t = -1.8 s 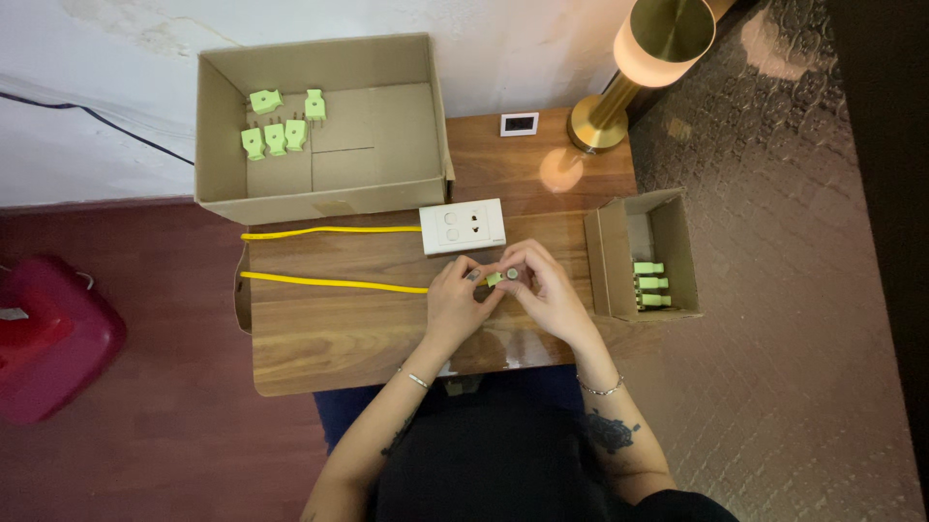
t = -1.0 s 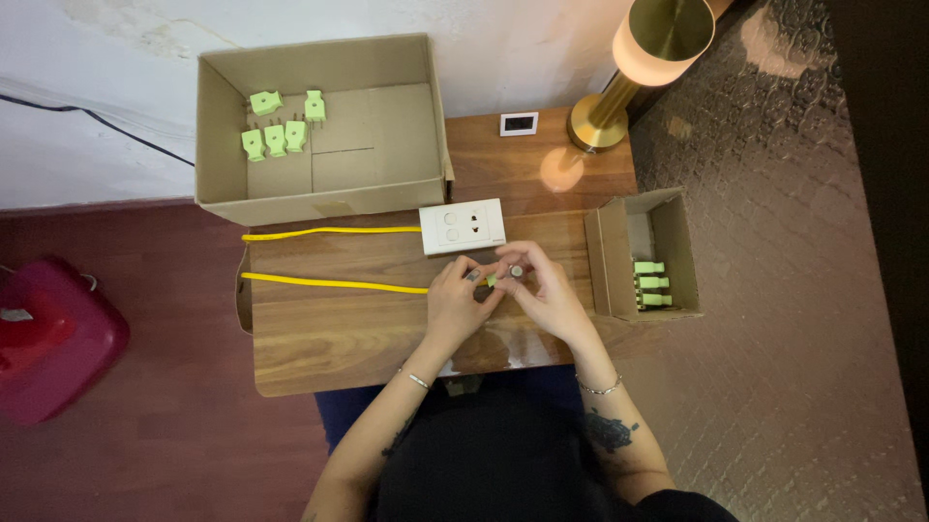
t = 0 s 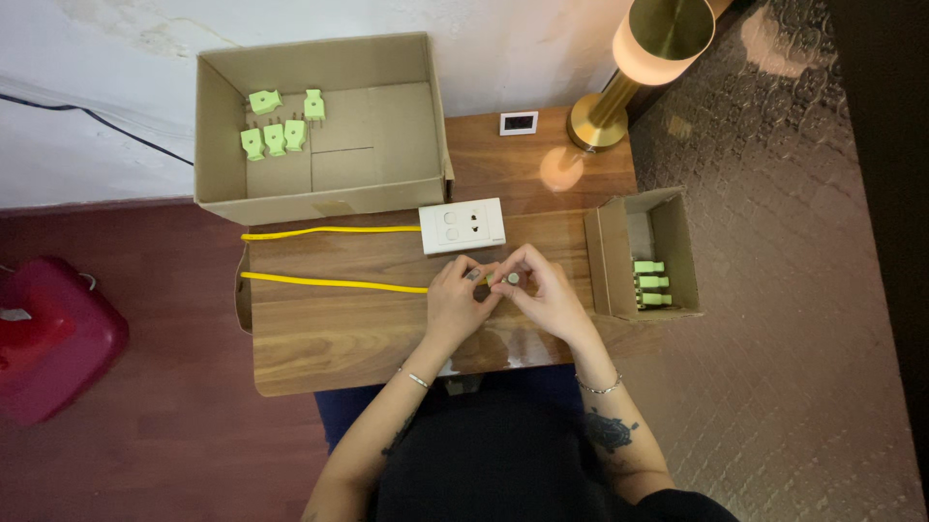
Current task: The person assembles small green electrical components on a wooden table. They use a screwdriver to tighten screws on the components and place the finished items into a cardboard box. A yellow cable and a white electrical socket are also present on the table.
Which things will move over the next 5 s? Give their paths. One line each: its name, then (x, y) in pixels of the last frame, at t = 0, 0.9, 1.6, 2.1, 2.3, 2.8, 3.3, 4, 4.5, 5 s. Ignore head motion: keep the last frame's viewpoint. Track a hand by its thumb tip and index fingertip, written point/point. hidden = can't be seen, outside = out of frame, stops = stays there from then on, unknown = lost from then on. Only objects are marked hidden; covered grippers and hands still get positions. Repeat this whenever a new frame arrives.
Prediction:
clear-handled screwdriver: (511, 278) (511, 279) (507, 261) (506, 259) (505, 257) (518, 264) stops
right hand: (492, 286)/(500, 271) (492, 286)/(497, 270) (493, 274)/(496, 246) (501, 264)/(494, 255) (495, 269)/(492, 246) (515, 271)/(505, 261) (500, 280)/(508, 265) (504, 277)/(506, 263) (499, 282)/(504, 249) (509, 273)/(500, 262)

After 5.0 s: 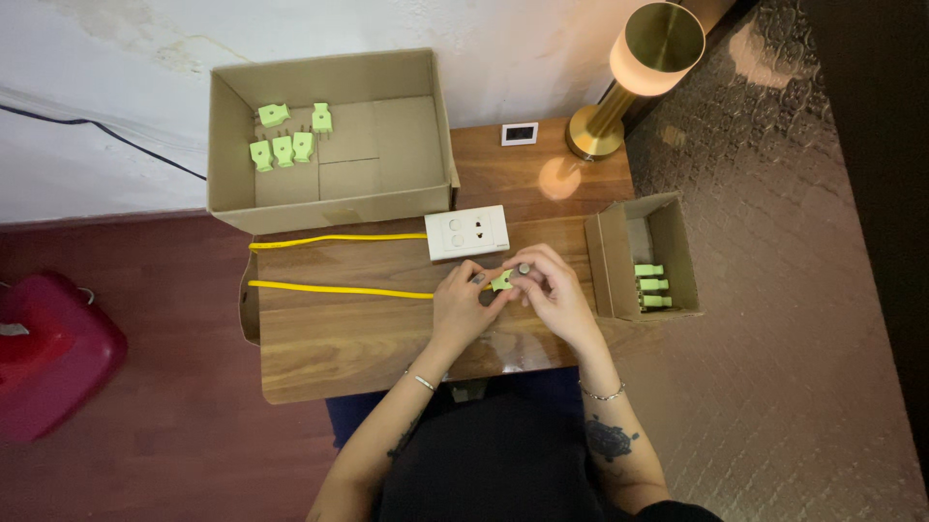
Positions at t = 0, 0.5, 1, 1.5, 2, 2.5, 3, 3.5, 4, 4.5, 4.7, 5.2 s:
clear-handled screwdriver: (521, 271) (521, 275) (517, 264) (522, 271) (518, 265) (519, 270) (518, 269) (553, 252) (546, 242) stops
green plug base: (501, 283) (497, 285) (499, 283) (499, 283) (499, 282) (502, 283) (504, 283) (505, 282) (506, 282) (506, 281) (507, 281) (503, 302)
green plug cover: (501, 281) (497, 284) (499, 281) (499, 282) (499, 281) (502, 281) (504, 282) (505, 280) (506, 280) (506, 280) (507, 280) (503, 300)
metal plug prong: hidden hidden hidden hidden hidden hidden hidden (523, 271) (522, 271) (523, 271) (523, 271) (520, 292)
metal plug prong: hidden hidden hidden hidden hidden hidden hidden (524, 280) (523, 280) (523, 288) (522, 292) (522, 300)
left hand: (508, 294)/(501, 274) (507, 293)/(501, 276) (508, 294)/(502, 273) (507, 293)/(501, 275) (507, 294)/(501, 274) (508, 293)/(502, 275) (508, 292)/(501, 274) (509, 294)/(502, 274) (509, 292)/(502, 274) (506, 294)/(501, 273) (508, 294)/(501, 274) (500, 316)/(500, 293)
right hand: (515, 276)/(506, 266) (502, 284)/(510, 265) (517, 269)/(503, 252) (502, 281)/(509, 268) (518, 271)/(505, 250) (510, 277)/(504, 265) (513, 274)/(503, 262) (548, 255)/(556, 250) (549, 265)/(552, 265) (530, 279)/(524, 270) (531, 280)/(526, 267) (511, 304)/(510, 288)

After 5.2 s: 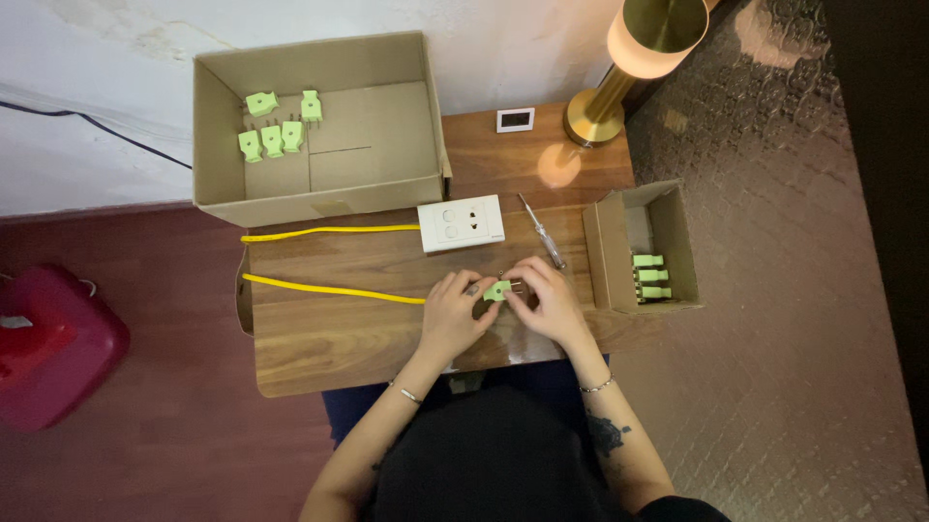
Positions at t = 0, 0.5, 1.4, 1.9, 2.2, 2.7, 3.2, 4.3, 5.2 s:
green plug cover: (498, 291) (498, 288) (497, 288) (497, 288) (500, 288) (513, 263) (511, 258) (507, 262) (514, 247)
left hand: (495, 307)/(494, 284) (483, 302)/(481, 281) (478, 297)/(477, 293) stops
right hand: (506, 295)/(505, 279) (499, 296)/(503, 279) (498, 301)/(501, 278) (498, 300)/(501, 277) (499, 298)/(502, 276) (511, 274)/(521, 253) (517, 263)/(510, 250) (515, 267)/(508, 260) (524, 261)/(517, 256)

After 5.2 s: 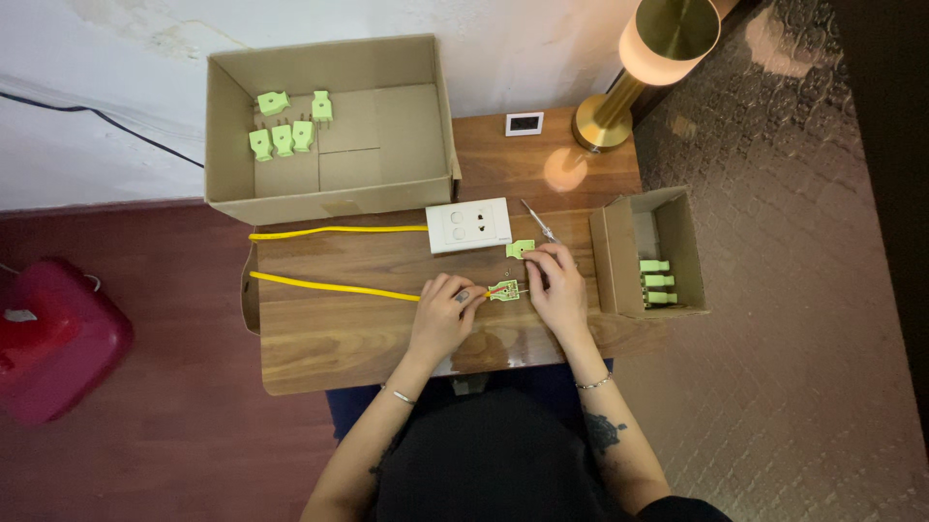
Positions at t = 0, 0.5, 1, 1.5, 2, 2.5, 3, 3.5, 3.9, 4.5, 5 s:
metal plug prong: (520, 283) (520, 283) (522, 282) (523, 281) (526, 266) stops
left hand: (485, 298)/(483, 295) (484, 298)/(483, 295) (484, 298)/(483, 296) (485, 297)/(484, 296) (485, 298)/(484, 295) (485, 297)/(483, 296) (485, 298)/(484, 295) (485, 297)/(483, 296) (484, 296)/(484, 296) (484, 296)/(483, 295) (463, 286)/(465, 281)
right hand: (530, 264)/(524, 259) (527, 283)/(523, 283) (526, 284)/(524, 284) (526, 283)/(524, 284) (538, 272)/(537, 271) (537, 273)/(536, 268) (526, 301)/(526, 291) (526, 297)/(527, 293) (528, 288)/(528, 288) (523, 292)/(524, 283) (513, 300)/(516, 283)

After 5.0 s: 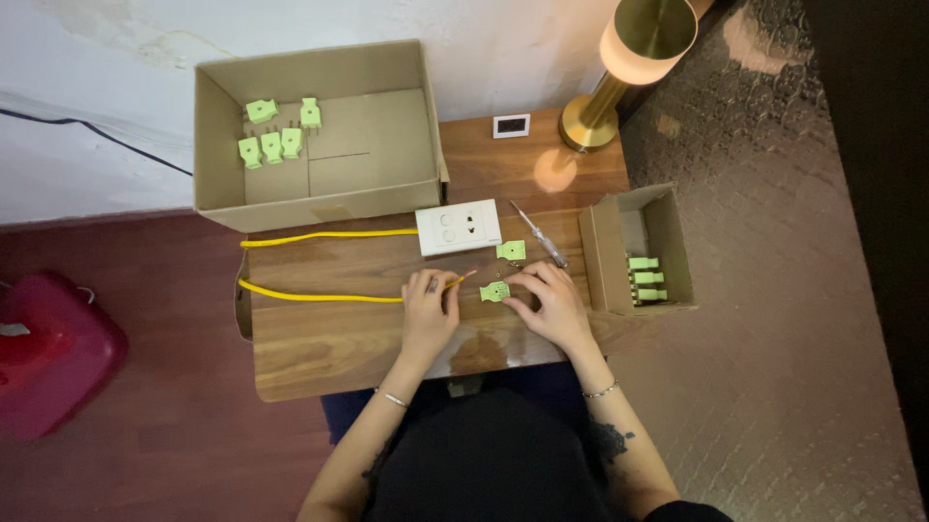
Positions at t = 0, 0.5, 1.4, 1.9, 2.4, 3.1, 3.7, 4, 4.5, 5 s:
left hand: (454, 288)/(456, 283) (465, 266)/(470, 265) (487, 295)/(485, 282) (492, 304)/(491, 284) stops
right hand: (504, 300)/(507, 284) (504, 301)/(508, 284) (503, 300)/(507, 283) (520, 280)/(519, 276) (519, 281)/(519, 278) (513, 292)/(514, 289) (520, 278)/(518, 276) (528, 271)/(527, 267) (523, 277)/(522, 275) (517, 283)/(516, 281)

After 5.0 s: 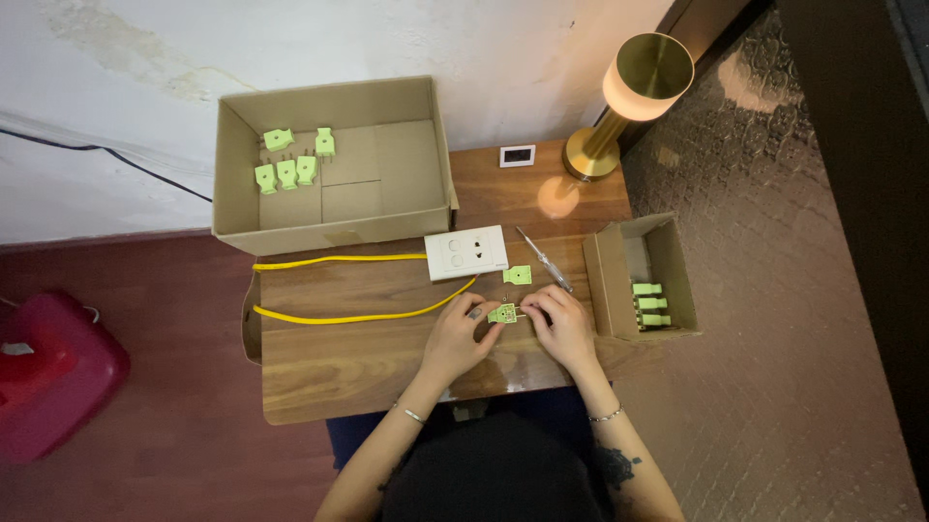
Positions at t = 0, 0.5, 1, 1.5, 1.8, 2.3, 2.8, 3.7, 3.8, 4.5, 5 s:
green plug cover: (517, 274) (517, 274) (517, 274) (515, 278) (521, 282) (522, 281) (518, 288) (503, 313) stops
right hand: (523, 308)/(522, 307) (518, 315)/(517, 312) (520, 310)/(517, 305) (521, 292)/(514, 275) (527, 292)/(519, 281) (527, 287)/(526, 271) (519, 301)/(517, 277) (507, 326)/(505, 303) (506, 327)/(503, 305) (507, 329)/(506, 306) (512, 326)/(513, 317)

